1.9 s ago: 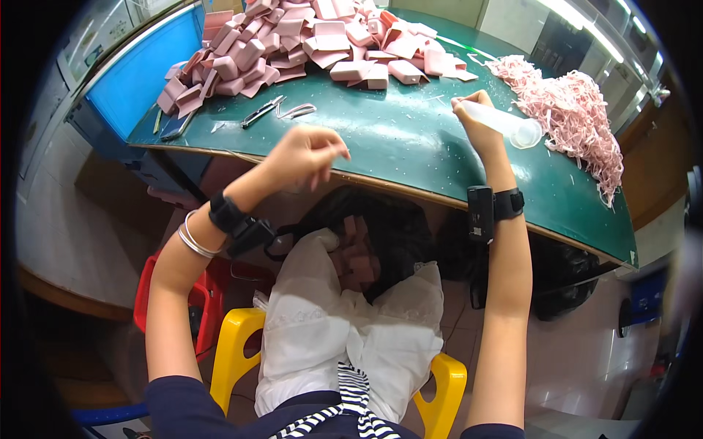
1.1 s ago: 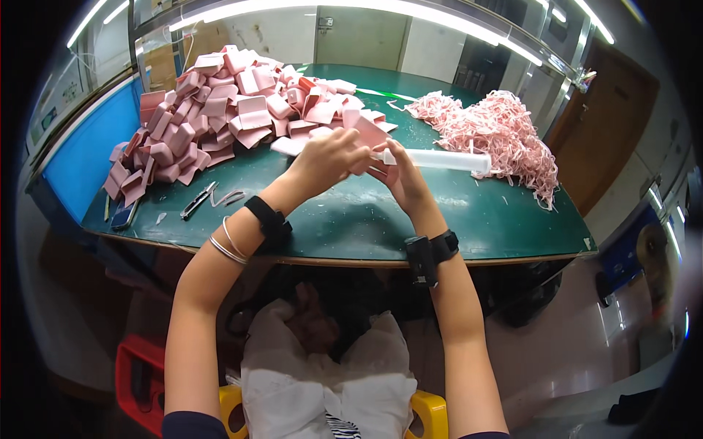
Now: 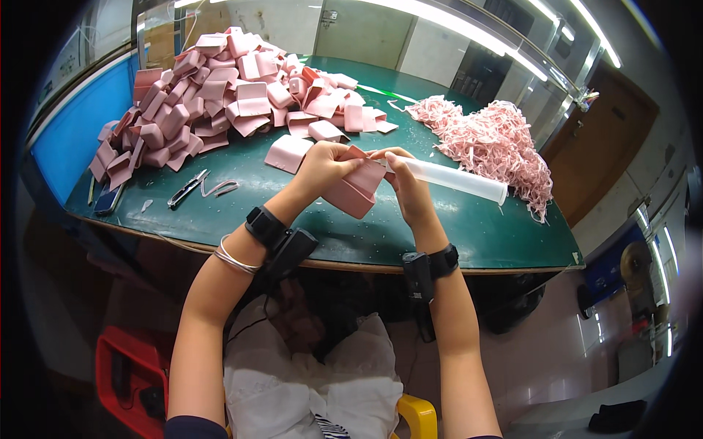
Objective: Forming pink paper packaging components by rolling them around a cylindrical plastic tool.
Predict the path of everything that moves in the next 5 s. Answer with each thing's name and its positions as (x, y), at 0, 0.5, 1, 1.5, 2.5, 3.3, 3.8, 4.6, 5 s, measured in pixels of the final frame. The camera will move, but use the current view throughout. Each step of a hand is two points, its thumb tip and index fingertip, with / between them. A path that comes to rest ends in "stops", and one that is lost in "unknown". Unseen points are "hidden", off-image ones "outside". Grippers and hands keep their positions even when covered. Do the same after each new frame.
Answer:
translucent plastic syringe-shaped tool: (450, 179) (440, 196) (460, 186) (429, 182) (443, 189) (447, 194) (425, 205) (451, 186) (446, 175)
pink case with flap: (355, 187) (357, 190) (339, 165) (347, 171) (358, 157) (361, 176) (358, 184) (357, 186) (303, 337)
left hand: (363, 161)/(364, 160) (362, 161)/(366, 160) (341, 145)/(341, 146) (343, 146)/(344, 150) (351, 145)/(347, 133) (368, 164)/(365, 154) (367, 171)/(364, 169) (355, 181)/(356, 170) (295, 336)/(301, 324)
right hand: (393, 154)/(377, 157) (380, 165)/(373, 164) (392, 159)/(381, 162) (363, 177)/(355, 183) (386, 160)/(371, 162) (388, 158)/(377, 159) (372, 171)/(372, 166) (396, 154)/(391, 154) (395, 150)/(391, 153)

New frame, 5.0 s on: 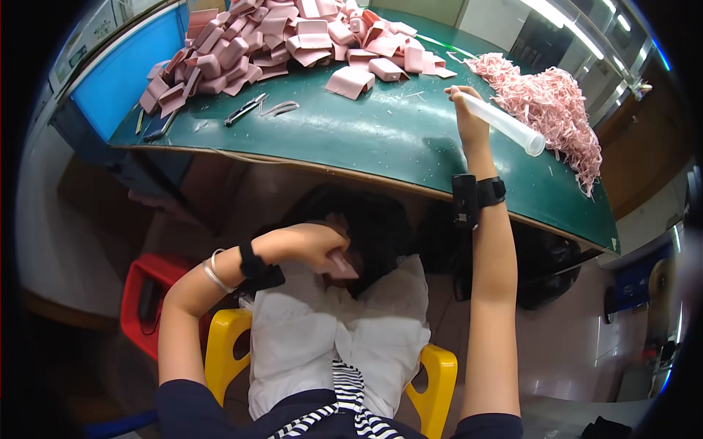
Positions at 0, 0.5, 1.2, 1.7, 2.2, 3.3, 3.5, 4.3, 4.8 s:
translucent plastic syringe-shaped tool: (500, 121) (490, 122) (478, 124) (488, 126) (499, 121) (491, 115) (490, 118) (488, 131) (508, 127)
pink case with flap: (350, 81) (350, 81) (351, 81) (372, 77) (408, 118) (404, 102) (404, 101) (421, 93) (405, 94)
left hand: (333, 262)/(341, 251) (333, 229)/(335, 224) (335, 78)/(361, 65) (367, 60)/(369, 57) (411, 95)/(413, 95) (397, 80)/(400, 79) (396, 78)/(400, 77) (420, 99)/(413, 74) (404, 81)/(402, 71)
right hand: (452, 89)/(448, 92) (448, 92)/(446, 95) (436, 98)/(435, 100) (442, 92)/(436, 96) (445, 93)/(431, 95) (440, 98)/(428, 105) (430, 103)/(421, 110) (428, 101)/(425, 102) (465, 87)/(442, 82)

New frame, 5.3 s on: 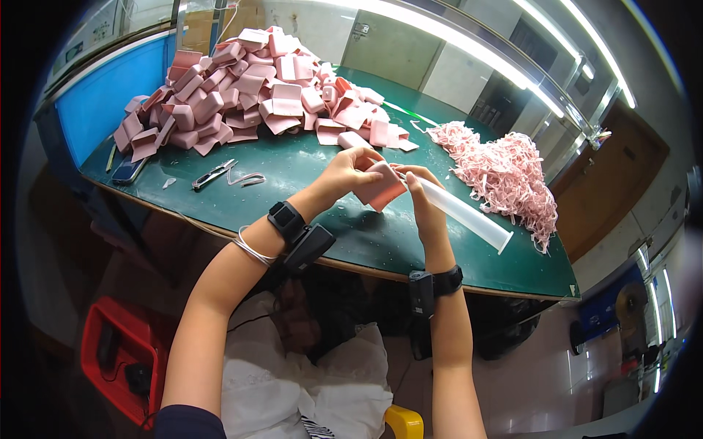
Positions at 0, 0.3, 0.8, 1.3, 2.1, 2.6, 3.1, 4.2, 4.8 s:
translucent plastic syringe-shaped tool: (461, 213) (459, 213) (430, 221) (449, 202) (451, 201) (450, 200) (451, 206) (423, 222) (467, 204)
pink case with flap: (380, 187) (380, 188) (378, 189) (373, 183) (306, 339) (301, 329) hidden hidden hidden
pink case with flap: (283, 124) (283, 124) (283, 124) (283, 124) (283, 124) (283, 124) (283, 124) (373, 204) (380, 195)
left hand: (384, 175)/(385, 162) (386, 179)/(388, 166) (382, 183)/(391, 175) (361, 170)/(378, 164) (304, 329)/(313, 318) (306, 308)/(305, 304) (310, 249)/(316, 250) (393, 182)/(395, 174) (391, 177)/(392, 184)
right hand: (413, 173)/(399, 170) (411, 176)/(400, 172) (395, 182)/(391, 174) (401, 176)/(391, 171) (412, 172)/(422, 167) (412, 173)/(417, 170) (407, 180)/(415, 174) (388, 186)/(403, 173) (421, 170)/(406, 168)

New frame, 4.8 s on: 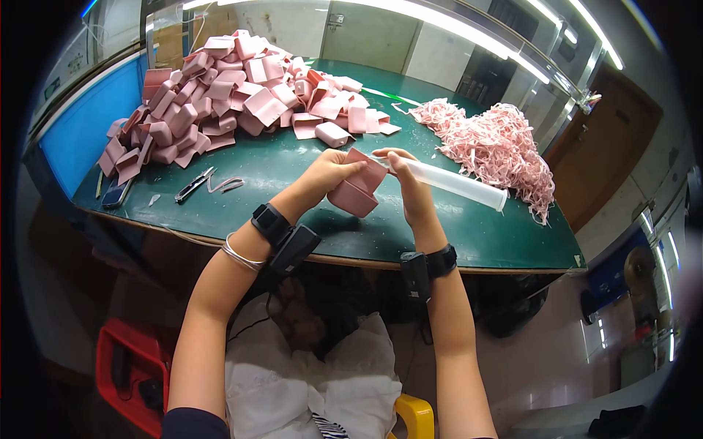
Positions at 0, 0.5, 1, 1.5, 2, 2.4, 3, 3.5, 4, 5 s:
translucent plastic syringe-shaped tool: (450, 182) (450, 181) (432, 195) (459, 177) (453, 178) (447, 187) (442, 182) (445, 184) (429, 197) (458, 182)
pink case with flap: (358, 183) (357, 184) (356, 192) (359, 183) (358, 186) (365, 187) (350, 167) (348, 168) (346, 168) (352, 152)
left hand: (368, 163)/(371, 171) (369, 164)/(371, 171) (369, 170)/(372, 172) (367, 166)/(372, 169) (368, 166)/(371, 168) (372, 167)/(377, 166) (352, 144)/(358, 148) (351, 143)/(358, 146) (348, 143)/(356, 146) (361, 142)/(359, 142)
right hand: (396, 152)/(382, 153) (391, 159)/(378, 161) (375, 168)/(372, 165) (393, 158)/(381, 159) (391, 157)/(378, 158) (385, 160)/(377, 162) (376, 174)/(367, 184) (378, 172)/(369, 183) (368, 184)/(366, 188) (420, 152)/(399, 155)

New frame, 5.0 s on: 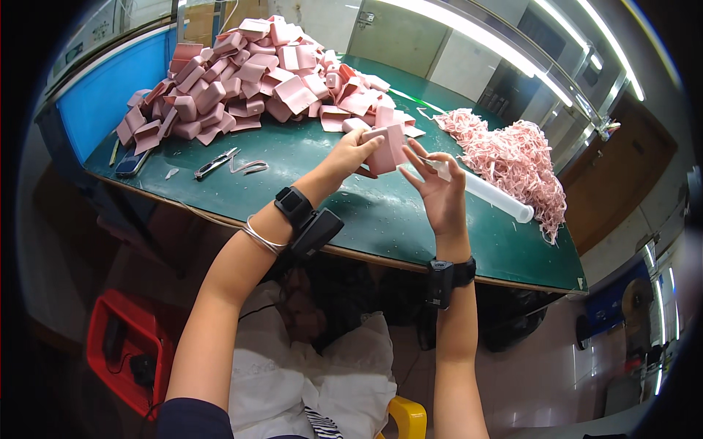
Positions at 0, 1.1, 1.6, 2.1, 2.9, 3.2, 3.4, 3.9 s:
translucent plastic syringe-shaped tool: (483, 191) (459, 202) (494, 199) (465, 189) (464, 202) (448, 196) (432, 194) (474, 185)
pink case with flap: (383, 149) (391, 193) (356, 167) (300, 299) (318, 315) stops
pink case with flap: (355, 125) (355, 125) (355, 125) (355, 125) (355, 125) (355, 125) (355, 125) (393, 174)
left hand: (393, 141)/(389, 140) (395, 178)/(400, 175) (365, 159)/(368, 158) (299, 301)/(298, 293) (367, 277)/(370, 277) (372, 157)/(374, 149) (363, 149)/(368, 134) (385, 171)/(390, 162)
right hand: (450, 158)/(430, 158) (408, 167)/(404, 168) (443, 161)/(432, 159) (419, 157)/(425, 156) (417, 169)/(425, 165) (418, 165)/(425, 165) (409, 162)/(416, 164) (426, 153)/(416, 152)

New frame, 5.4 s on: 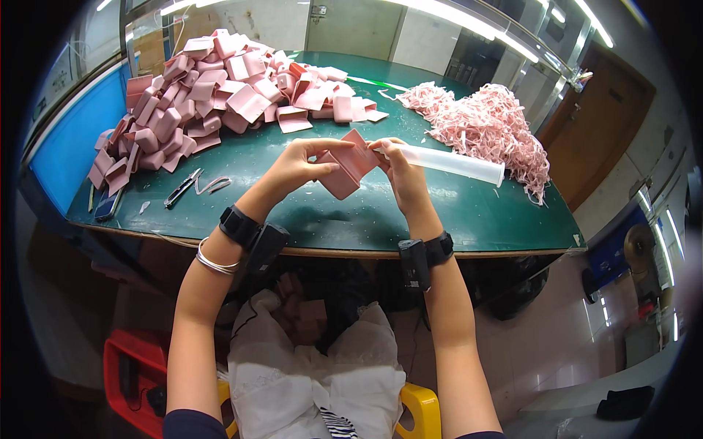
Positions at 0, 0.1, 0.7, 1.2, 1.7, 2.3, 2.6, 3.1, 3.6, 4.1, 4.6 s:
translucent plastic syringe-shaped tool: (448, 162) (442, 164) (458, 170) (428, 163) (426, 169) (439, 167) (449, 177) (434, 183) (385, 224) (411, 196) (445, 184)
pink case with flap: (347, 166) (348, 168) (345, 154) (345, 156) (346, 156) (340, 151) (336, 159) (337, 171) (330, 176) (334, 178) (321, 145)
left hand: (343, 167)/(354, 146) (343, 171)/(357, 149) (333, 159)/(345, 135) (341, 165)/(346, 135) (344, 165)/(348, 137) (333, 149)/(338, 125) (339, 149)/(339, 134) (348, 164)/(347, 150) (343, 163)/(343, 153) (338, 160)/(342, 152) (317, 137)/(316, 122)
right hand: (388, 142)/(374, 143) (380, 146)/(371, 149) (401, 142)/(387, 143) (362, 159)/(354, 167) (359, 164)/(356, 169) (376, 150)/(363, 157) (381, 149)/(366, 153) (365, 160)/(359, 160) (348, 173)/(349, 166) (352, 166)/(351, 163) (382, 148)/(380, 147)

